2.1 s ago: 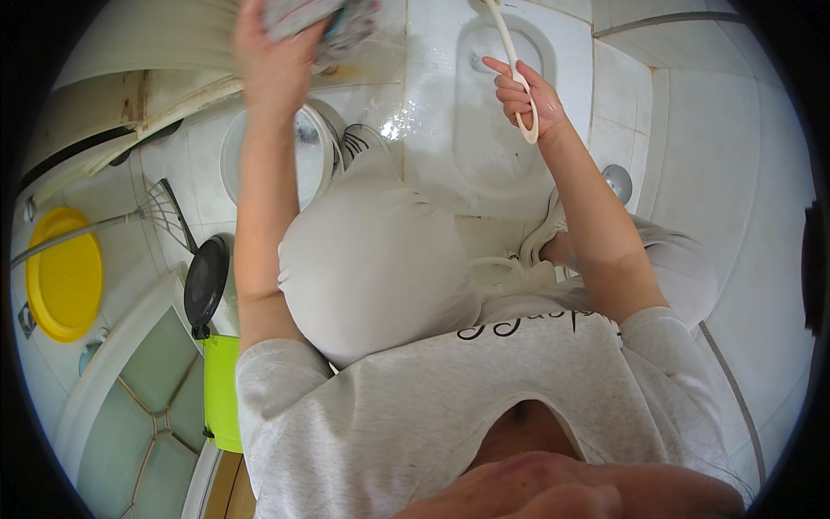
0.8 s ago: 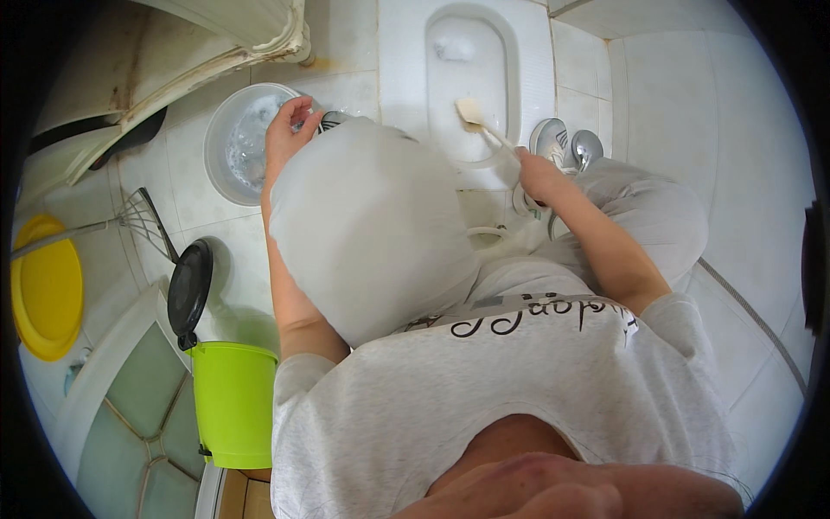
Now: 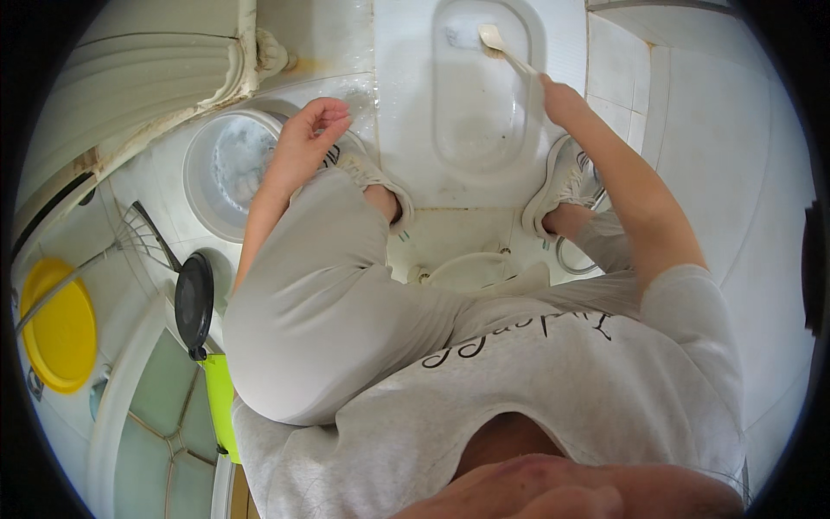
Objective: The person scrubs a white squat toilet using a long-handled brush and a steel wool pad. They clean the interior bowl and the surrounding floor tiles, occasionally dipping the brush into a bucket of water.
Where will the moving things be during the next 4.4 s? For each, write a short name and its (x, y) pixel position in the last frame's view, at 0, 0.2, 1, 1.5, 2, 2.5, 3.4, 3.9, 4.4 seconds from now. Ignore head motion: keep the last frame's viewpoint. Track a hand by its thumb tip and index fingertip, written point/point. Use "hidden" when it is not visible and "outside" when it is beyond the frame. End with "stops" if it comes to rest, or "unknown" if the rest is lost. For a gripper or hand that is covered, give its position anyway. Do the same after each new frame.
long-handled cream scrub brush: (532, 71) (483, 74) (469, 62) (472, 87) (475, 95) (474, 134) (487, 186) (485, 180) (496, 120)
left hand: (343, 124)/(344, 111) (343, 127)/(345, 114) (340, 123)/(343, 115) (336, 124)/(340, 118) (349, 119)/(353, 114) (361, 121)/(363, 117) (387, 157)/(386, 149) stops
right hand: (549, 100)/(539, 78) (498, 100)/(496, 86) (463, 82)/(471, 82) (479, 129)/(480, 130) (490, 134)/(492, 134) (486, 172)/(488, 172) (503, 215)/(504, 213) (498, 212)/(503, 204) (490, 157)/(497, 162)

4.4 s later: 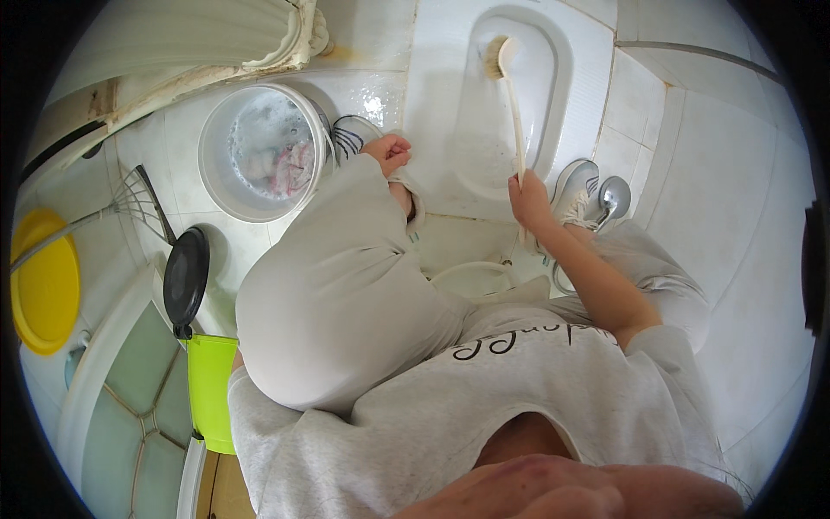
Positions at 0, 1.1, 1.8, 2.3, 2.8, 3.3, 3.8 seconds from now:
long-handled cream scrub brush: (519, 138) (433, 89) (409, 81) (412, 67) outside outside outside
right hand: (508, 172)/(513, 178) (465, 121)/(460, 97) (441, 143)/(441, 152) (431, 126)/(444, 140) outside/(457, 25) outside outside

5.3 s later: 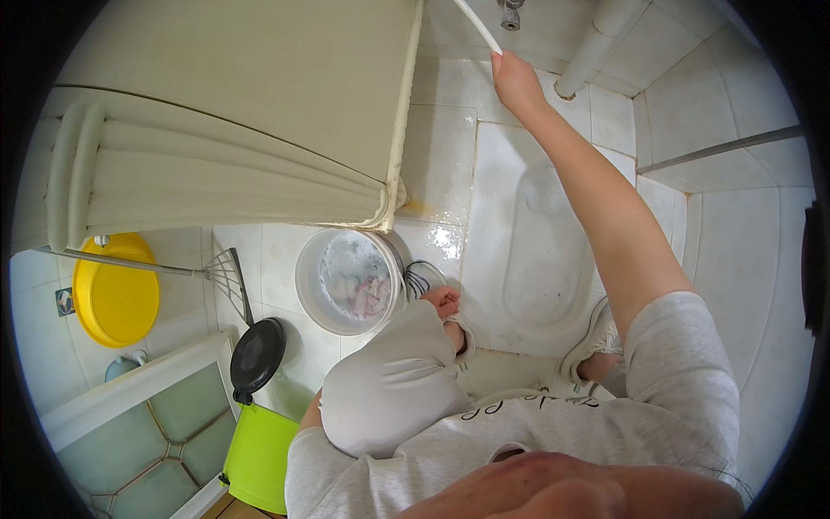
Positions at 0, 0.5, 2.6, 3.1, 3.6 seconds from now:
long-handled cream scrub brush: (494, 47) (494, 59) (498, 31) (483, 15) (472, 10)
right hand: (494, 57)/(501, 71) (494, 68)/(506, 84) (488, 34)/(498, 56) (475, 16)/(479, 42) (466, 16)/(471, 48)

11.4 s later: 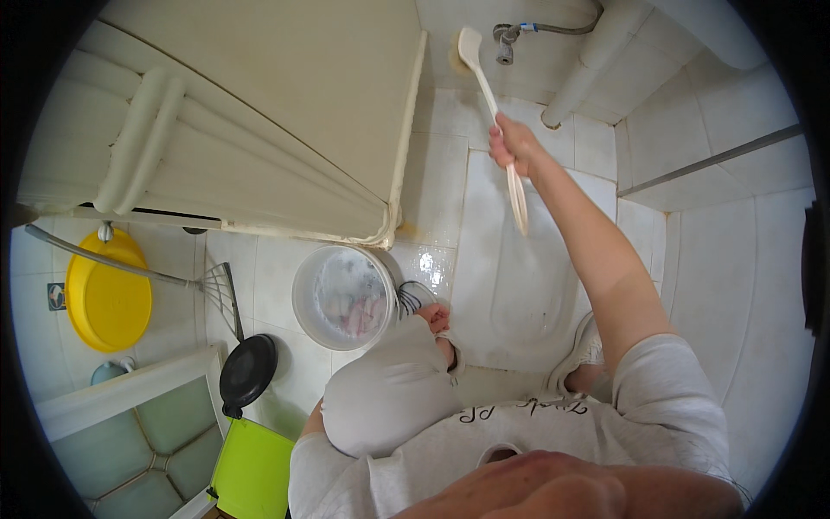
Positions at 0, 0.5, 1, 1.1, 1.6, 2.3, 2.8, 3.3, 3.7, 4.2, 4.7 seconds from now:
long-handled cream scrub brush: (498, 123) (465, 238) (531, 273) (528, 265) (495, 219) (578, 160) (573, 177) (568, 228) (594, 242) (539, 243) (558, 219)
right hand: (493, 118)/(492, 137) (475, 248)/(488, 278) (523, 279)/(528, 288) (525, 279)/(527, 286) (503, 236)/(507, 247) (580, 166)/(587, 179) (583, 189)/(588, 207) (574, 246)/(573, 263) (595, 255)/(590, 278) (555, 260)/(555, 278) (566, 235)/(570, 256)

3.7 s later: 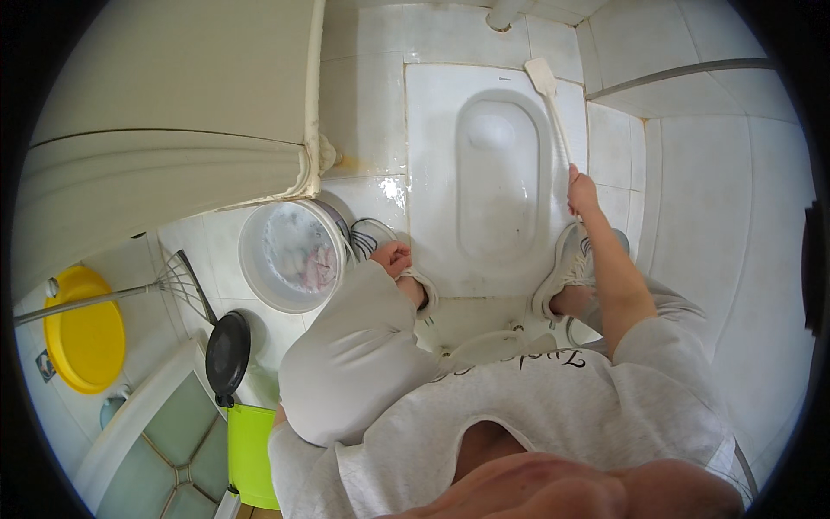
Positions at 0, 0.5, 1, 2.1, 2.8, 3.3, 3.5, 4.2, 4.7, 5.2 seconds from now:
long-handled cream scrub brush: (565, 149) (501, 154) (521, 126) (642, 216) (630, 257) (622, 312) (619, 306) (587, 364) (589, 355) (626, 293)
left hand: (406, 258)/(408, 250) (409, 254)/(409, 247) (407, 255)/(409, 248) (349, 209)/(350, 203) (538, 309)/(542, 286) (524, 306)/(521, 286) (533, 303)/(530, 280) (551, 291)/(556, 271) (520, 269)/(522, 249) (534, 283)/(537, 264)
right hand: (568, 164)/(565, 189) (522, 172)/(526, 191) (532, 144)/(539, 166) (637, 233)/(639, 229) (611, 287)/(614, 294) (611, 333)/(607, 334) (608, 326)/(602, 331) (567, 384)/(561, 388) (577, 374)/(568, 376) (623, 302)/(630, 288)

